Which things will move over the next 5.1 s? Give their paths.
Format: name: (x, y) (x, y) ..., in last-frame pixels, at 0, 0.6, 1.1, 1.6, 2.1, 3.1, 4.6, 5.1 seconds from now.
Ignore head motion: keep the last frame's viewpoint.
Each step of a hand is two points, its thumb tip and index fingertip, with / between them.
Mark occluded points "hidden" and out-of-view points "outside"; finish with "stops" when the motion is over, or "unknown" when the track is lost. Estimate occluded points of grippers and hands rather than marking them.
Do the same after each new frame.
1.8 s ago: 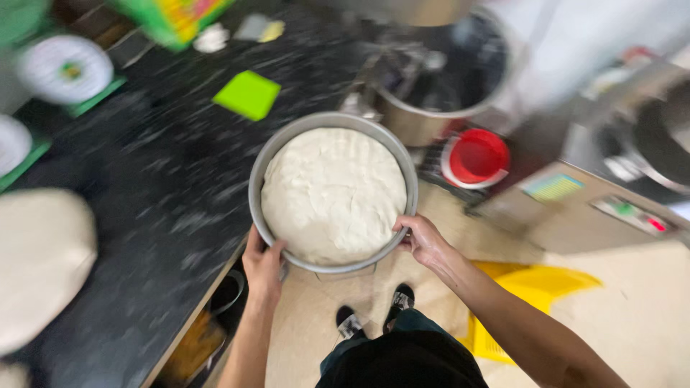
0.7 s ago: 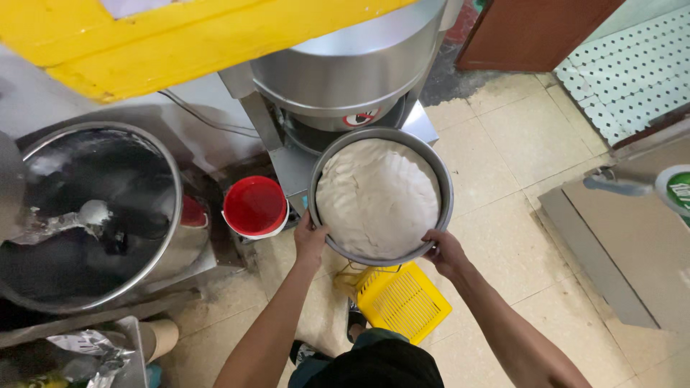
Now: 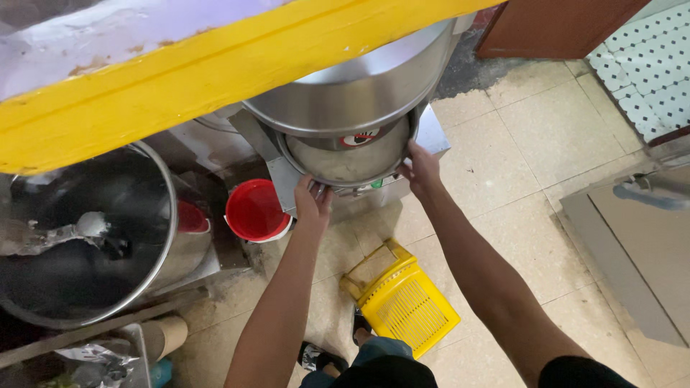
round metal pan: (347, 151) (347, 145) (347, 145) (347, 145) (347, 145) (347, 145) (323, 178) (333, 162)
small yellow plastic chair: (404, 302) (404, 302) (404, 302) (408, 298) (436, 277) (566, 262) (554, 301) (554, 301)
left hand: (308, 174)/(312, 170) (304, 166)/(311, 162) (329, 210)/(335, 210) (350, 224)/(352, 223) (374, 229)/(380, 231) (482, 220)/(484, 223) (300, 257)/(308, 253) (303, 226)/(314, 221)
right hand: (413, 142)/(406, 144) (395, 170)/(388, 172) (369, 213)/(364, 207) (400, 269)/(398, 271) (486, 266)/(480, 255) (630, 285)/(638, 284) (366, 157)/(357, 162) (377, 143)/(355, 147)

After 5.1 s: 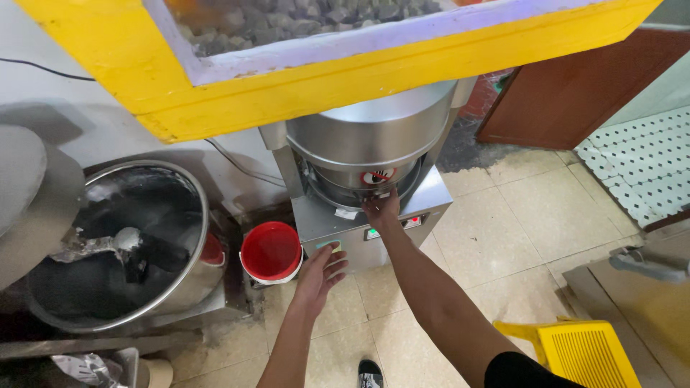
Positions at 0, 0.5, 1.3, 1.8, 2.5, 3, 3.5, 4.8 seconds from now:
round metal pan: (361, 188) (365, 190) (371, 308) outside hidden hidden hidden hidden
round slab of white dough: hidden hidden (371, 297) outside outside hidden hidden hidden
left hand: (328, 248)/(337, 245) (330, 247)/(339, 243) (272, 323)/(309, 309) outside unknown
right hand: (395, 185)/(373, 188) (401, 190)/(380, 196) (442, 320)/(443, 321) outside outside unknown

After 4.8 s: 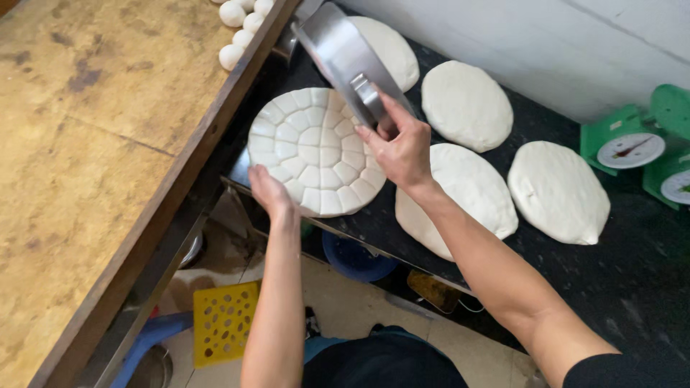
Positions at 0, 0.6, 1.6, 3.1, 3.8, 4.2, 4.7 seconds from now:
round metal pan: (350, 67) (536, 122) (658, 322) hidden hidden hidden (642, 312)
round slab of white dough: (318, 151) (299, 160) stops
round slab of white dough: (386, 52) (386, 52) (386, 52) (366, 47) (365, 44) (369, 42) (492, 71)
left hand: (259, 164)/(261, 156) (377, 154)/(353, 134) (623, 253)/(611, 233) (363, 4)/(364, 1) (351, 18)/(362, 9) (360, 22)/(367, 16) (503, 49)/(524, 20)
right hand: (363, 132)/(377, 86) (635, 124)/(643, 102) outside (383, 6)/(382, 13) (397, 41)/(387, 17) (390, 30)/(387, 18) (532, 105)/(541, 59)

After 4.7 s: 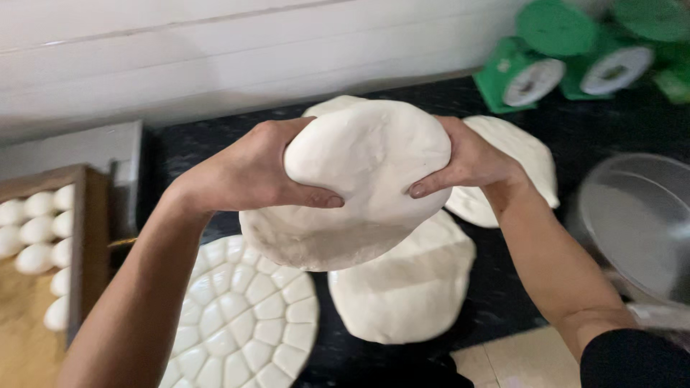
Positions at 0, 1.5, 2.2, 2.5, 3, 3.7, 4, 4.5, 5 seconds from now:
round slab of white dough: (350, 185) (663, 246) stops
left hand: (336, 212)/(339, 139) (655, 225)/(645, 194) (642, 217)/(619, 186) (643, 218)/(617, 188) (640, 219)/(614, 188) (642, 220)/(616, 189) (639, 221)/(613, 190) (639, 208)/(616, 190) (661, 195)/(652, 199)
right hand: (413, 199)/(389, 141) outside/(681, 201) (657, 203)/(652, 198) (659, 196)/(655, 192) (661, 200)/(658, 197) (656, 198)/(653, 195) (657, 198)/(654, 196) (664, 197)/(664, 196) (674, 198)/(665, 196)

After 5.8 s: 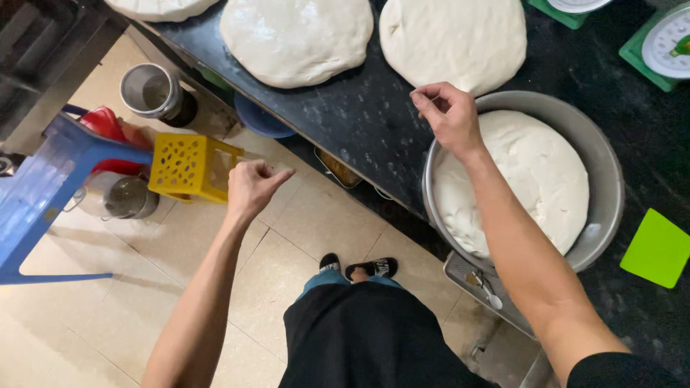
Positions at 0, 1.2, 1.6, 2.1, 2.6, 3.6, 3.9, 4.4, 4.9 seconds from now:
round metal pan: (523, 183) (523, 183) (523, 183) (523, 183) (535, 185) (562, 205) stops
round slab of white dough: (515, 183) (515, 183) (515, 183) (515, 183) (531, 188) (523, 206) (538, 206) (553, 208) (553, 208)
left hand: (287, 177)/(274, 179) (510, 168)/(529, 134) (520, 159)/(529, 131) (522, 167)/(547, 138) (547, 203)/(572, 180) (552, 183)/(565, 152) (552, 177)/(567, 153) (548, 184)/(569, 156) (531, 174)/(554, 149)
right hand: (415, 96)/(416, 95) (521, 156)/(540, 130) (545, 150)/(561, 124) (535, 162)/(560, 139) (611, 224)/(642, 211) (574, 181)/(573, 205) (575, 186)/(581, 204) (547, 189)/(581, 173) (543, 178)/(569, 154)

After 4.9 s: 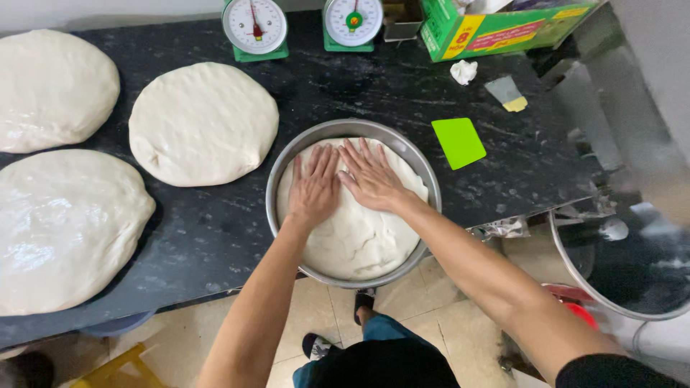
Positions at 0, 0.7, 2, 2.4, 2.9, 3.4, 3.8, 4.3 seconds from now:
round metal pan: (354, 203) (354, 203) (363, 222) (369, 227) (369, 227) (369, 227) (369, 227) (358, 228)
round slab of white dough: (351, 208) (351, 208) (361, 225) (365, 230) (365, 230) (365, 230) (365, 230) (356, 232)
left hand: (337, 178)/(335, 150) (329, 185)/(311, 159) (381, 197)/(369, 167) (365, 194)/(360, 164) (380, 222)/(375, 187) (350, 220)/(332, 191) (343, 211)/(321, 194) (293, 190)/(281, 192)
right hand: (344, 176)/(347, 145) (324, 161)/(322, 136) (368, 151)/(358, 132) (363, 199)/(367, 163) (372, 202)/(380, 171) (359, 225)/(368, 192) (344, 231)/(341, 189) (451, 218)/(466, 191)

